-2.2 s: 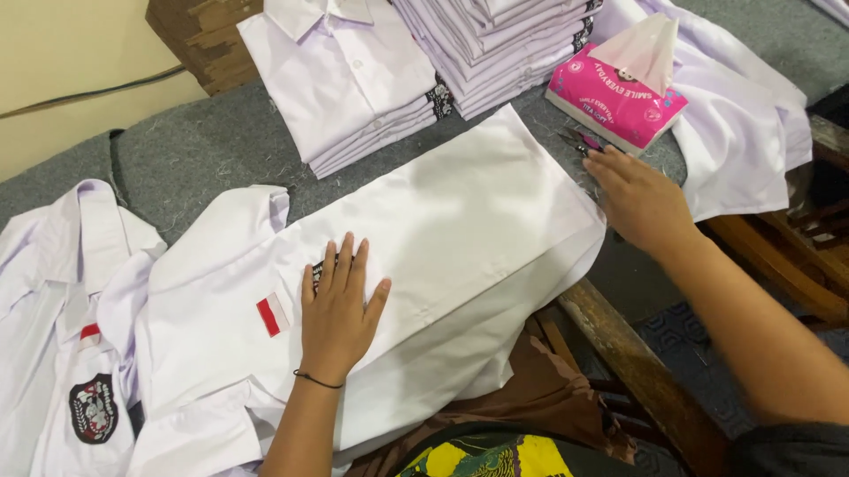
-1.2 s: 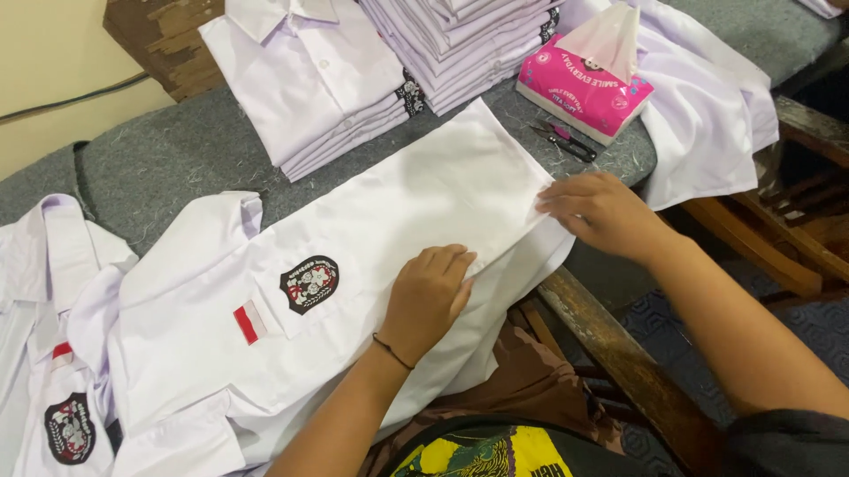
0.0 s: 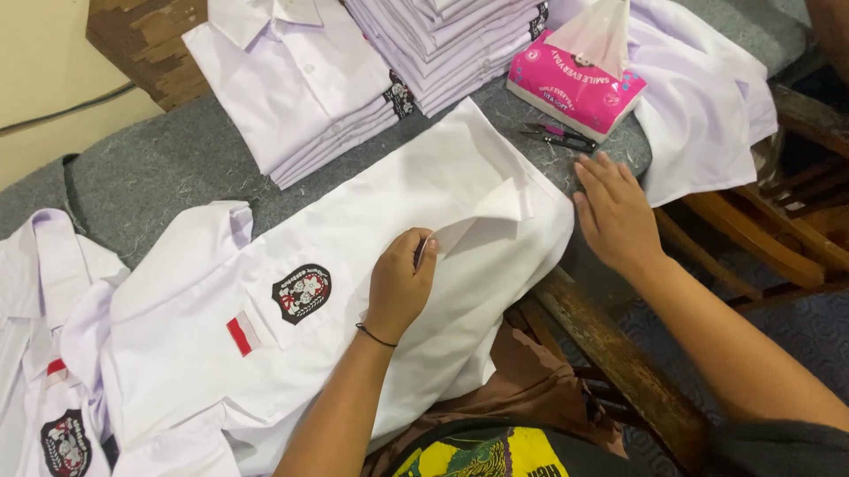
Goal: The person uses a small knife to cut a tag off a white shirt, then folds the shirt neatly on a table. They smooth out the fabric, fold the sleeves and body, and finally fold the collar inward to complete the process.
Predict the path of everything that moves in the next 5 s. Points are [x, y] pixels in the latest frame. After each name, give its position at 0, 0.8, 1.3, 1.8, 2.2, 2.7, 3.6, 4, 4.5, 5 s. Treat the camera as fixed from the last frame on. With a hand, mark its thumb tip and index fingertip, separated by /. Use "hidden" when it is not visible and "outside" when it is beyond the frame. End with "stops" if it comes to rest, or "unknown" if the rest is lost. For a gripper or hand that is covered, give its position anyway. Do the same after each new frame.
left hand: [430, 237]/[432, 242] [489, 299]/[491, 255] [391, 255]/[381, 234] [396, 267]/[372, 233] [391, 270]/[372, 234] [389, 269]/[359, 231] [531, 367]/[535, 340] [454, 311]/[421, 254] [412, 266]/[413, 252] [422, 255]/[420, 258]
right hand: [566, 197]/[567, 167] [574, 184]/[549, 188] [397, 264]/[374, 224] [490, 174]/[481, 158] [440, 161]/[433, 135] [404, 226]/[392, 183] [447, 191]/[422, 168] [445, 190]/[427, 171] stops

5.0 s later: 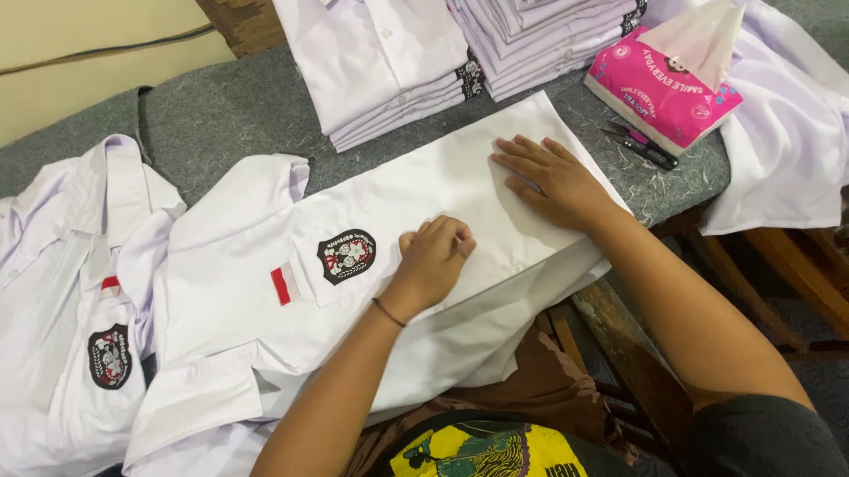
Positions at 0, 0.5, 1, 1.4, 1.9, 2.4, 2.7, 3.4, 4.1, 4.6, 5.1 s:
white short-sleeved shirt with badge: [390, 270] [390, 273] [389, 275] [386, 275] [380, 281] [381, 287] [381, 285] [383, 285] [374, 292] [354, 288] [359, 283]
left hand: [472, 240]/[469, 244] [511, 350]/[486, 350] [543, 347]/[552, 313] [542, 361]/[535, 303] [436, 320]/[440, 295] [446, 341]/[440, 340] [433, 339]/[437, 333] [344, 233]/[317, 198] [136, 257]/[121, 234] [157, 226]/[139, 211] [148, 201]/[107, 164]
right hand: [509, 181]/[494, 158] [508, 182]/[495, 158] [509, 181]/[494, 157] [505, 182]/[494, 161] [501, 184]/[491, 163] [503, 184]/[493, 163] [502, 185]/[492, 163] [500, 185]/[492, 163] [265, 172]/[281, 189] [245, 167]/[244, 144] [263, 153]/[255, 131]

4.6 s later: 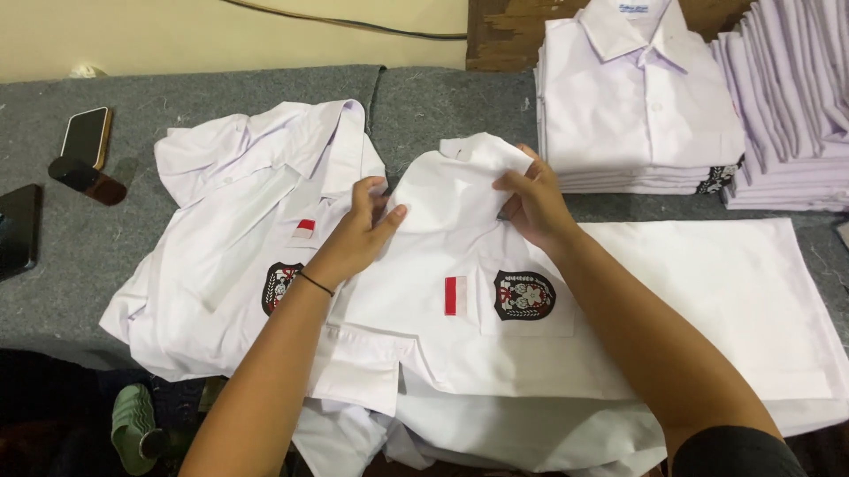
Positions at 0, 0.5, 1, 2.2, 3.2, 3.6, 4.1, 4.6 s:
white short-sleeved shirt with badge: [550, 342] [551, 337] [547, 338] [534, 322] [535, 327] [537, 326] [539, 329] [540, 334]
left hand: [404, 206]/[381, 182] [392, 177]/[384, 135] [426, 263]/[401, 221] [417, 281]/[347, 220] [413, 278]/[359, 220] [412, 278]/[362, 220] [415, 277]/[369, 219] [417, 280]/[374, 222]
right hand: [492, 183]/[501, 162] [502, 173]/[510, 152] [434, 136]/[446, 144] [407, 208]/[382, 199] [422, 206]/[400, 188] [439, 173]/[426, 152] [419, 204]/[394, 184] [418, 204]/[403, 180]

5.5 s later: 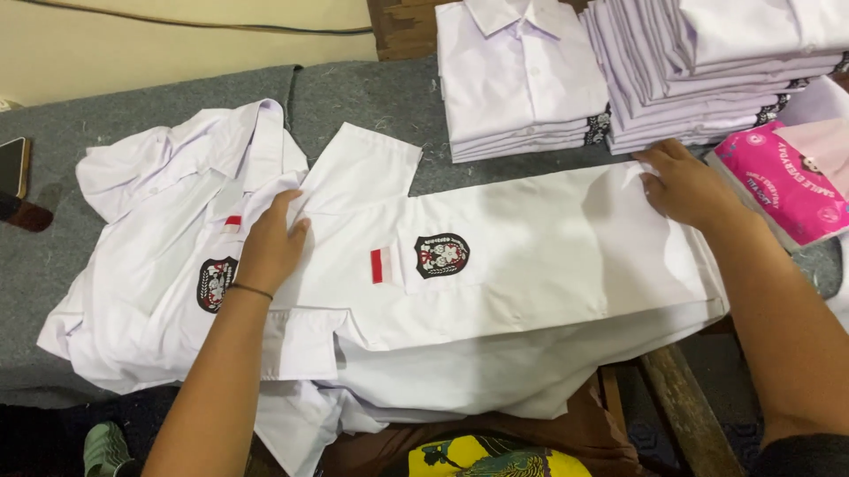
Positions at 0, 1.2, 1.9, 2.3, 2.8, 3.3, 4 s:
white short-sleeved shirt with badge: [471, 289] [472, 257] [464, 273] [452, 267] [449, 250] [454, 253] [466, 262]
left hand: [302, 221]/[298, 196] [314, 174]/[305, 133] [233, 409]/[278, 383] [218, 400]/[241, 386] [226, 268]/[217, 275] [249, 286]/[244, 280] [257, 301]/[235, 284]
right hand: [650, 178]/[638, 153] [650, 146]/[663, 121] [531, 422]/[516, 390] [581, 388]/[569, 384] [572, 304]/[594, 237] [608, 359]/[582, 324] [722, 250]/[731, 259]

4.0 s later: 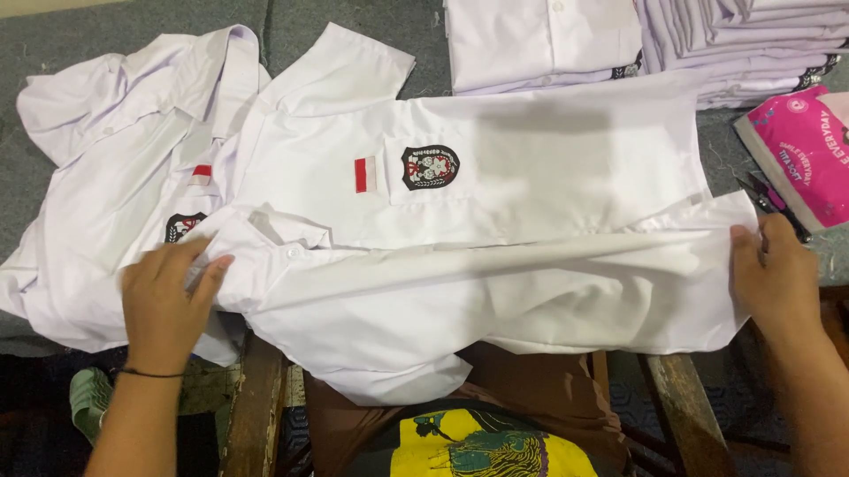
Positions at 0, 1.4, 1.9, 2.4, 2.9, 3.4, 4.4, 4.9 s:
white short-sleeved shirt with badge: [464, 232] [463, 250] [460, 249] [463, 244] [462, 244] [459, 245] [422, 242] [404, 252]
left hand: [226, 265]/[200, 245] [273, 393]/[251, 388] [299, 342]/[288, 313] [292, 257]/[279, 213] [271, 229]/[263, 226] [281, 227]/[257, 233] [211, 166]/[223, 177] [200, 287]/[180, 240]
right hand: [741, 231]/[748, 240] [727, 334]/[734, 345] [750, 258]/[749, 268] [685, 197]/[724, 197] [712, 181]/[727, 188] [692, 182]/[711, 201] [356, 218]/[355, 210] [282, 244]/[284, 236]

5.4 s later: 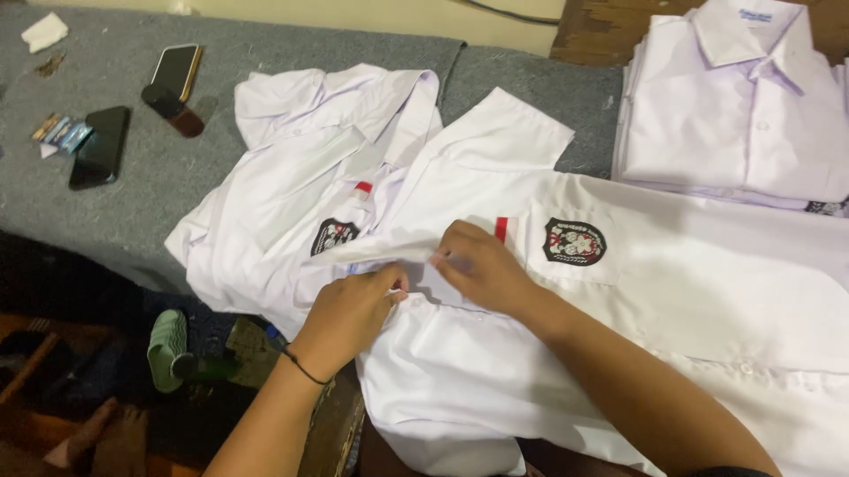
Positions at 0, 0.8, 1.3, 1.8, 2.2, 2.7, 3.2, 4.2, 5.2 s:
white short-sleeved shirt with badge: [577, 331] [598, 324] [594, 330] [590, 330] [594, 328] [597, 329] [595, 329] [603, 337] [599, 348]
left hand: [398, 300]/[403, 287] [419, 319]/[413, 301] [424, 291]/[421, 286] [417, 297]/[414, 271] [406, 297]/[406, 275] [411, 292]/[410, 278] [395, 300]/[396, 293] [394, 302]/[414, 280] [405, 299]/[415, 287]
right hand: [433, 260]/[441, 261] [438, 296]/[438, 293] [427, 291]/[430, 287] [430, 291]/[431, 283] [431, 296]/[429, 286] [428, 294]/[428, 288] [431, 291]/[434, 288] [435, 291]/[442, 298] [440, 291]/[436, 293]

